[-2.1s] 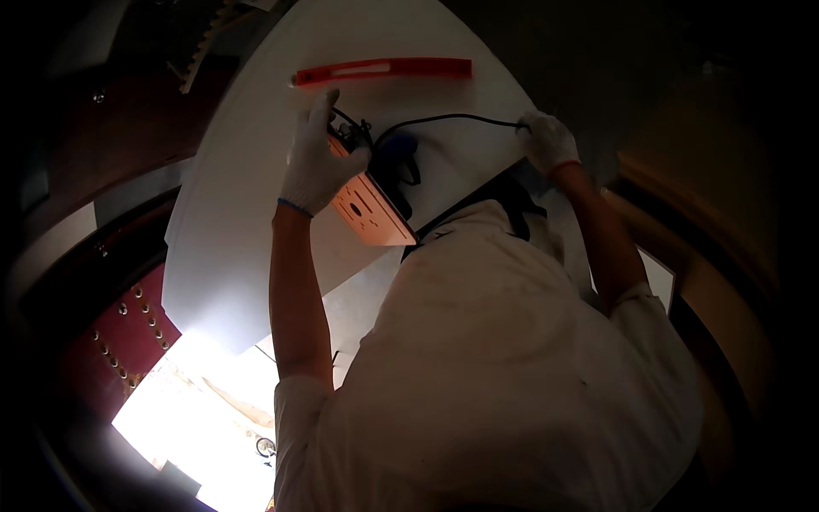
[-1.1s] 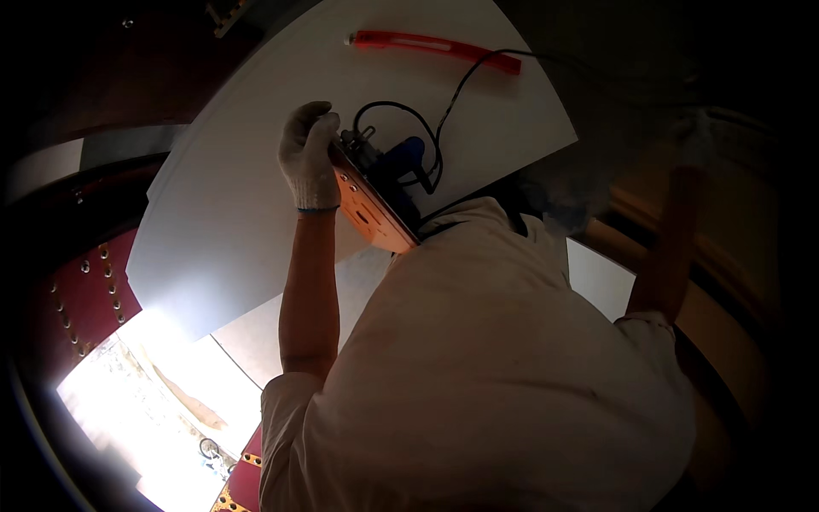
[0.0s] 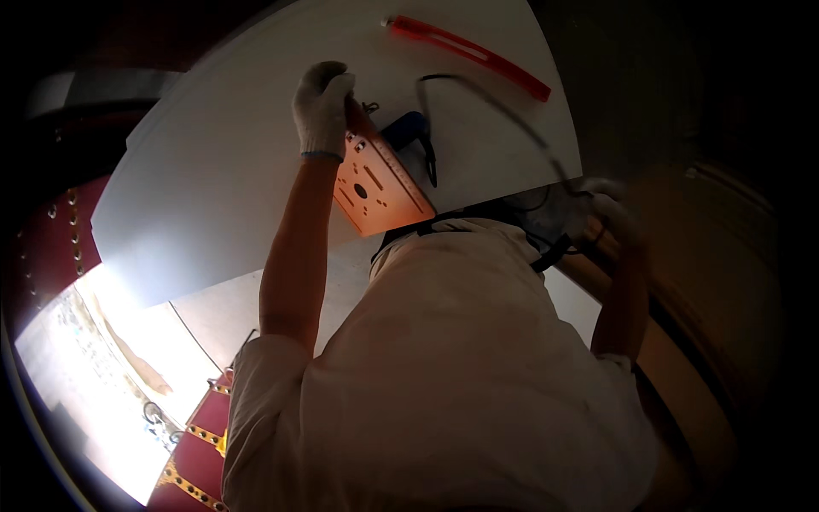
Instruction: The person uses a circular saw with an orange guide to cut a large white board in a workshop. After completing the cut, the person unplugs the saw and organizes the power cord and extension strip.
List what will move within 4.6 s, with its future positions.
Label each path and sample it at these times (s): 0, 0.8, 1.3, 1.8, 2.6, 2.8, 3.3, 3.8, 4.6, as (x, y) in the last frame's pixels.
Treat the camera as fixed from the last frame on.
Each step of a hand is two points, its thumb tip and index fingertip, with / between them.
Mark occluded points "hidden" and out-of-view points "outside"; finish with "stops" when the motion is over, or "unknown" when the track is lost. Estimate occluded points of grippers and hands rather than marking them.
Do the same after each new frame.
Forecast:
circular saw with orange base plate: (379, 169) (363, 161) (363, 161) (363, 161) (393, 137) stops
red plastic guide fence: (473, 52) (469, 50) (444, 48) (296, 208) (407, 259) (401, 263) (394, 233) (397, 230) (408, 215)
black power cord: (512, 115) (500, 199) stops
left hand: (347, 74)/(343, 65) (323, 229)/(319, 219) (367, 246)/(365, 235) (303, 213)/(304, 174) (328, 213)/(342, 208) (331, 205)/(346, 199) (329, 198)/(347, 195) (337, 214)/(350, 214) (357, 246)/(357, 215)
right hand: (597, 198)/(583, 189) (533, 94)/(541, 75) (544, 79)/(527, 90) (423, 239)/(418, 198) (505, 167)/(494, 169) (483, 167)/(473, 173) (462, 167)/(455, 162) (465, 163)/(463, 155) (492, 132)/(481, 131)

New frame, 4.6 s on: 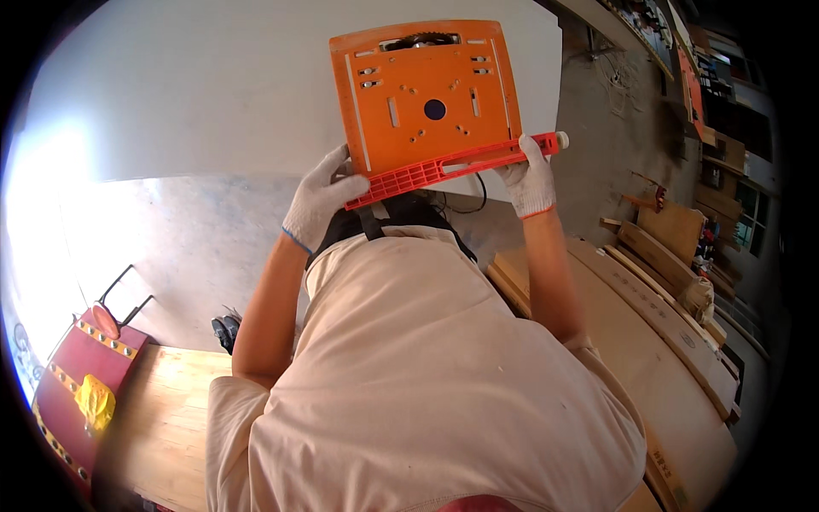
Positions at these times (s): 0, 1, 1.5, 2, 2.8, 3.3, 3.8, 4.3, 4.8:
red plastic guide fence: (454, 165) (453, 170) (452, 166) (436, 173) (453, 164) (454, 162) (460, 156) stops
left hand: (359, 180)/(359, 150) (384, 194)/(344, 126) (376, 197)/(353, 125) (376, 198)/(367, 106) (361, 187)/(366, 132) (381, 31)/(367, 27) (345, 39)/(327, 26) (362, 128)/(360, 121) (365, 131)/(369, 139)
right hand: (524, 137)/(511, 133) (513, 150)/(493, 144) (519, 146)/(498, 143) (511, 148)/(492, 140) (510, 148)/(494, 143) (546, 129)/(523, 125) (546, 113)/(528, 117) (559, 104)/(556, 94) (471, 21)/(464, 26)

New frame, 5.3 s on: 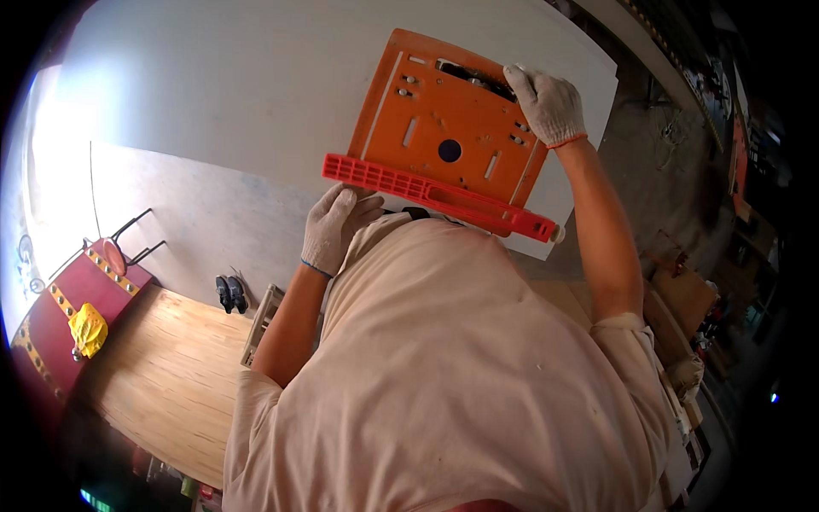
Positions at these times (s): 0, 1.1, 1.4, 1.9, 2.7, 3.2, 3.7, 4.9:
circular saw with orange base plate: (452, 131) (452, 129) (456, 129) (453, 128) (447, 126) (444, 112) (446, 117) (446, 120)
red plastic guide fence: (440, 195) (442, 195) (449, 198) (449, 193) (459, 185) (481, 145) (485, 152) (443, 116)
left hand: (347, 182)/(364, 174) (322, 150)/(357, 128) (348, 153)/(363, 129) (360, 137)/(380, 131) (354, 143)/(363, 146) (387, 179)/(406, 188) (447, 219)/(381, 167) (402, 165)/(366, 148)
right hand: (509, 69)/(515, 70) (514, 75)/(521, 73) (464, 40)/(461, 46) (419, 41)/(427, 66) (530, 209)/(545, 140) (554, 120)/(536, 63) (560, 119)/(529, 56) (511, 77)/(510, 41)

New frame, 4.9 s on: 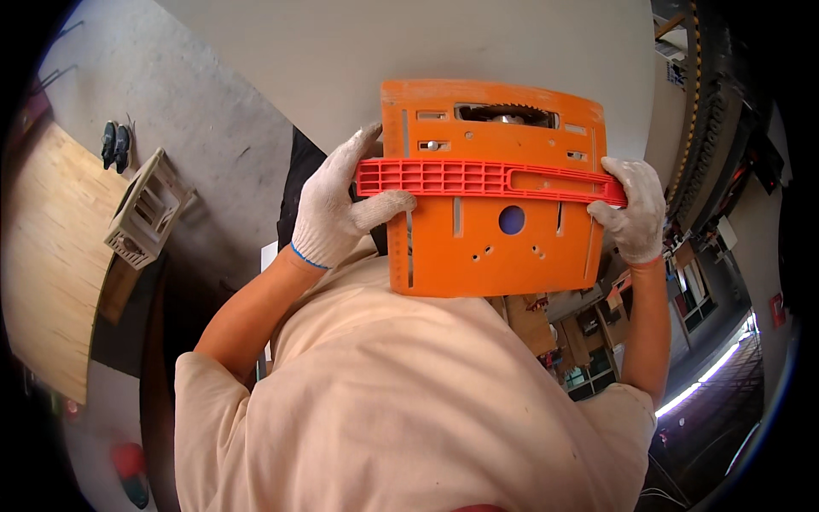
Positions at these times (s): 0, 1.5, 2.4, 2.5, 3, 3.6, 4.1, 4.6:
circular saw with orange base plate: (496, 186) (490, 180) (391, 207) (388, 208) (398, 206) (404, 201) (402, 196) (401, 194)
red plastic guide fence: (496, 179) (485, 167) (381, 178) (379, 181) (393, 176) stops
left hand: (411, 195)/(374, 127) (379, 149)/(391, 144) (267, 209)/(297, 198) (266, 206)/(295, 198) (285, 186)/(316, 186) (299, 181)/(323, 179) stops
right hand: (586, 209)/(612, 164) (583, 218)/(613, 174) (529, 175)/(519, 98) (530, 188)/(529, 103) (500, 212)/(543, 82) (540, 211)/(554, 90) (534, 210)/(556, 89) (522, 210)/(551, 87)

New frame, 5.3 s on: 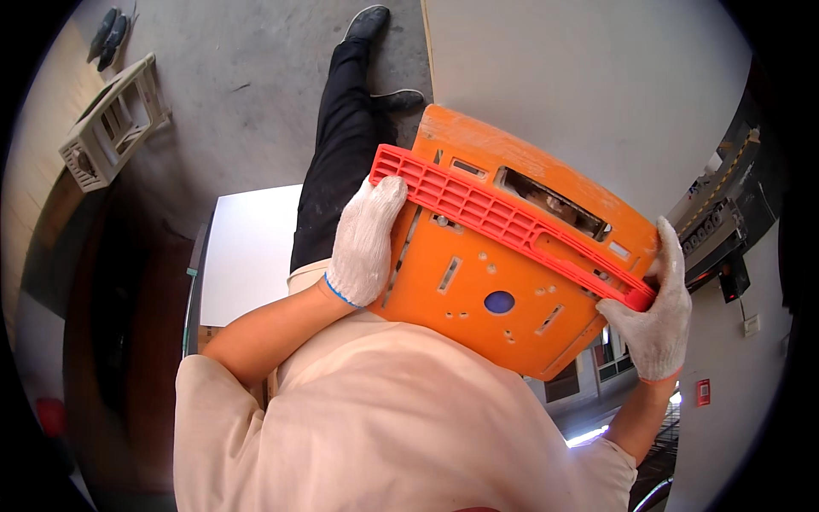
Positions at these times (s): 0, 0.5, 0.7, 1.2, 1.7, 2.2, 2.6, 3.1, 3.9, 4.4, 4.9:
circular saw with orange base plate: (514, 247) (514, 249) (514, 248) (514, 249) (517, 248) (519, 250) (515, 259) (518, 254) (514, 252) (470, 240) (473, 243)
red plastic guide fence: (520, 228) (520, 230) (520, 229) (520, 231) (523, 231) (525, 232) (523, 236) (540, 245) stops
left hand: (400, 206)/(405, 186) (392, 190)/(406, 186) (388, 193)/(404, 189) (386, 195)/(399, 191) (389, 187)/(410, 188) (394, 187)/(413, 189) (368, 176)/(396, 168) (347, 165)/(383, 159) (342, 170)/(375, 165) (343, 164)/(377, 156) (345, 165)/(379, 159)
right hand: (601, 300)/(661, 218) (611, 305)/(662, 221) (609, 302)/(661, 220) (604, 303)/(658, 221) (612, 304)/(663, 219) (613, 306)/(663, 223) (603, 308)/(659, 229) (642, 307)/(644, 276) (642, 301)/(643, 274) (648, 317)/(653, 283) (645, 319)/(653, 287)

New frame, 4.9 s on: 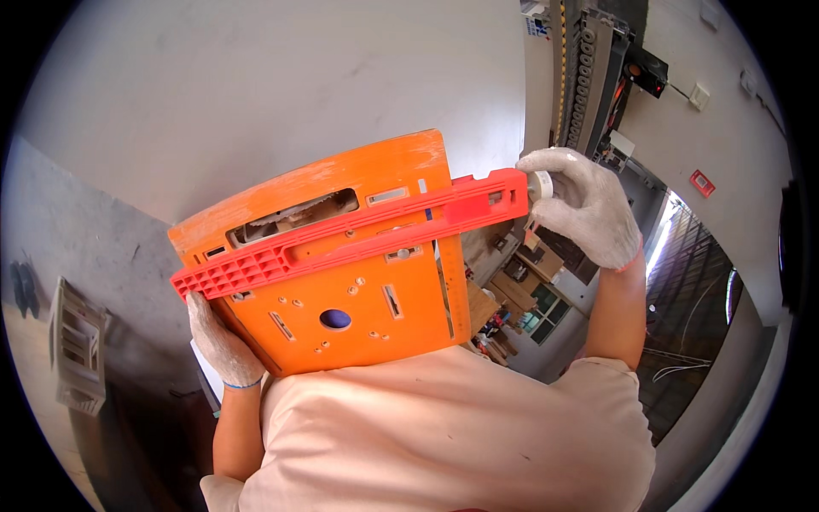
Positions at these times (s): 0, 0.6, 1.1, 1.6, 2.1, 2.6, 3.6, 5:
red plastic guide fence: (346, 236) (345, 236) (345, 238) (346, 235) (344, 236) (347, 234) (322, 240) (358, 219)
left hand: (186, 293)/(210, 264) (187, 295)/(207, 268) (187, 294)/(209, 267) (190, 293)/(210, 266) (190, 295)/(210, 266) (188, 294)/(208, 267) (211, 286)/(230, 276) (187, 250)/(189, 219)
right hand: (535, 205)/(522, 165) (538, 203)/(521, 162) (538, 203)/(523, 162) (542, 197)/(527, 192) (545, 193)/(533, 193) (524, 207)/(490, 179) (516, 185)/(476, 160) (523, 183)/(485, 156)

